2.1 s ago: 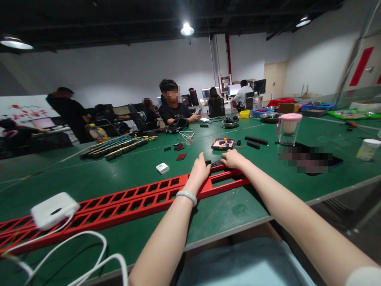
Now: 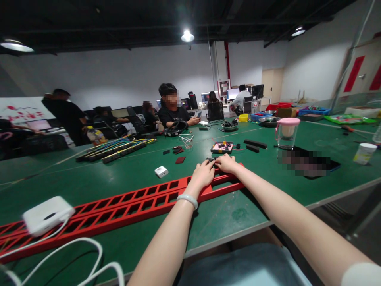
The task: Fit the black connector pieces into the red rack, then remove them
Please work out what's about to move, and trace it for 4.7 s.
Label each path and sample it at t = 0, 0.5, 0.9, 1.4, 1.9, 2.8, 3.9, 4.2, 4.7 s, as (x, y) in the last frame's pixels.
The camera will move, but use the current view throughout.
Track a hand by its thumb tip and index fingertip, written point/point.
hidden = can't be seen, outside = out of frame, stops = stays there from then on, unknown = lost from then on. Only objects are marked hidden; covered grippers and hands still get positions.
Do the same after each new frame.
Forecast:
pink smartphone: (307, 166) (307, 166) (307, 166) (307, 166) (307, 166) (307, 166) (307, 166) (307, 166) (296, 160)
bunch of black connector pieces: (214, 163) (222, 159) stops
right hand: (216, 163)/(214, 164) (228, 145)/(228, 147) (327, 157)/(322, 157) (297, 156)/(293, 157) (310, 154)/(306, 155) (334, 156)/(322, 158) (313, 157)/(308, 151) (315, 162)/(308, 156) (307, 162)/(302, 157)

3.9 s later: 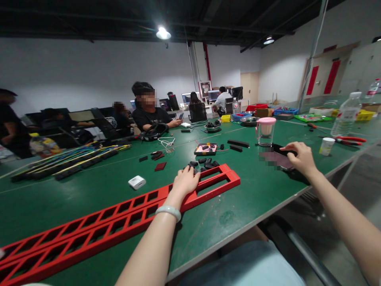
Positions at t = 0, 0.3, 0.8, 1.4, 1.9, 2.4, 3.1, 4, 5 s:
pink smartphone: (279, 160) (279, 160) (278, 161) (276, 158) (281, 149) (289, 146) (287, 147) (279, 153) (278, 157)
right hand: (290, 154)/(286, 149) (292, 159)/(286, 154) (286, 160)/(281, 155) (275, 164)/(281, 151) (283, 159)/(289, 146) (288, 156)/(289, 147) (286, 156)/(286, 152) (280, 162)/(280, 158) (278, 163)/(279, 152)

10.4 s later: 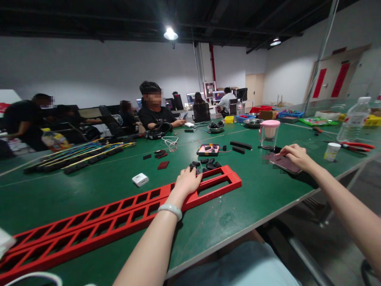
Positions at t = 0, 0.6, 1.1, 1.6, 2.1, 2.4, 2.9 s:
right hand: (287, 155)/(279, 155) (297, 157)/(288, 159) (275, 153)/(271, 155) (286, 151)/(279, 152) (300, 161)/(292, 159) (289, 166)/(282, 163) (280, 156)/(274, 154)

